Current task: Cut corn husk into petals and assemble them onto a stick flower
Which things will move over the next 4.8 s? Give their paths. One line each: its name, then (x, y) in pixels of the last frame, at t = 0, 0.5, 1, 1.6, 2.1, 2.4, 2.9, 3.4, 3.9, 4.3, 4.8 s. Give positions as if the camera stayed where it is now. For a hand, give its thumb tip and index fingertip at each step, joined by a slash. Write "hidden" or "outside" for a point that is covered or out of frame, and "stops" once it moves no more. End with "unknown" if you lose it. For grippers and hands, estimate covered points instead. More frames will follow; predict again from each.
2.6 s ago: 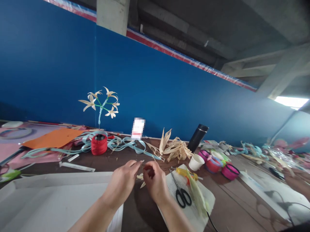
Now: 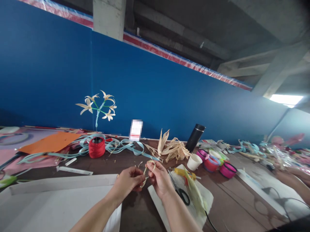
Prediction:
left hand: (147, 175)/(144, 176) (146, 173)/(145, 175) (145, 171)/(144, 175) (144, 170)/(145, 172) (144, 168)/(142, 177) (145, 172)/(144, 178) (144, 170)/(142, 176) (144, 170)/(142, 176) (142, 172)/(142, 178) stops
right hand: (150, 163)/(149, 165) (151, 162)/(150, 163) (152, 162)/(152, 163) (152, 162)/(151, 164) (150, 162)/(147, 165) (149, 163)/(147, 166) (151, 162)/(146, 161) (147, 165)/(144, 166) stops

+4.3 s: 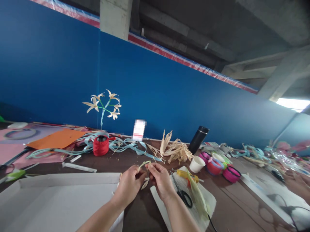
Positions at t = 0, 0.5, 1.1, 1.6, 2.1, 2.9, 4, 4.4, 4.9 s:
thin corn husk strip: (146, 163) (147, 163) (146, 163) (147, 163) (147, 163) (148, 163) (148, 163) (151, 168) (150, 169)
left hand: (147, 172)/(146, 178) (146, 173)/(146, 178) (143, 174)/(143, 180) (143, 175)/(143, 181) (143, 175)/(143, 181) (143, 175)/(144, 180) (146, 175)/(147, 179) (151, 175)/(149, 182) (149, 174)/(148, 172)

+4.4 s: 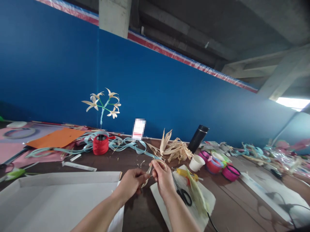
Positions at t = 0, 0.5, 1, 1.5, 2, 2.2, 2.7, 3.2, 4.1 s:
left hand: (150, 173)/(148, 181) (148, 172)/(148, 170) (148, 174)/(148, 176) (143, 169)/(146, 173) (149, 174)/(147, 170) (148, 173)/(148, 173) (149, 170)/(149, 173) (148, 168)/(146, 174) (146, 168)/(148, 174)
right hand: (154, 160)/(152, 163) (153, 161)/(151, 164) (153, 161)/(151, 165) (156, 159)/(154, 162) (154, 161)/(151, 163) (153, 160)/(151, 163) (155, 160)/(151, 163) (153, 161)/(149, 164) (148, 166)/(149, 165)

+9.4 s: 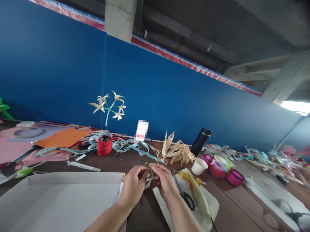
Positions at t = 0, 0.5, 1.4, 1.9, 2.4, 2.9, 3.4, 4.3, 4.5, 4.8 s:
right hand: (153, 166)/(151, 165) (154, 166)/(152, 165) (155, 165)/(153, 167) (156, 168)/(152, 166) (159, 167)/(156, 167) (160, 168)/(160, 170) (159, 168)/(159, 170) (153, 169)/(151, 171) stops

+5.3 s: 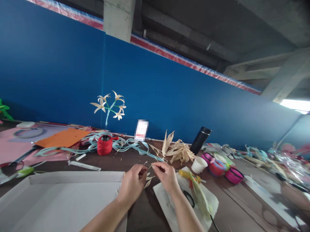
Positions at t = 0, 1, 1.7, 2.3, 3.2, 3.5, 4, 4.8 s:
left hand: (145, 172)/(148, 171) (145, 172)/(149, 171) (146, 172)/(149, 171) (146, 172)/(150, 172) (148, 172)/(150, 172) (148, 174)/(150, 177) (149, 175)/(149, 179) (153, 174)/(152, 176)

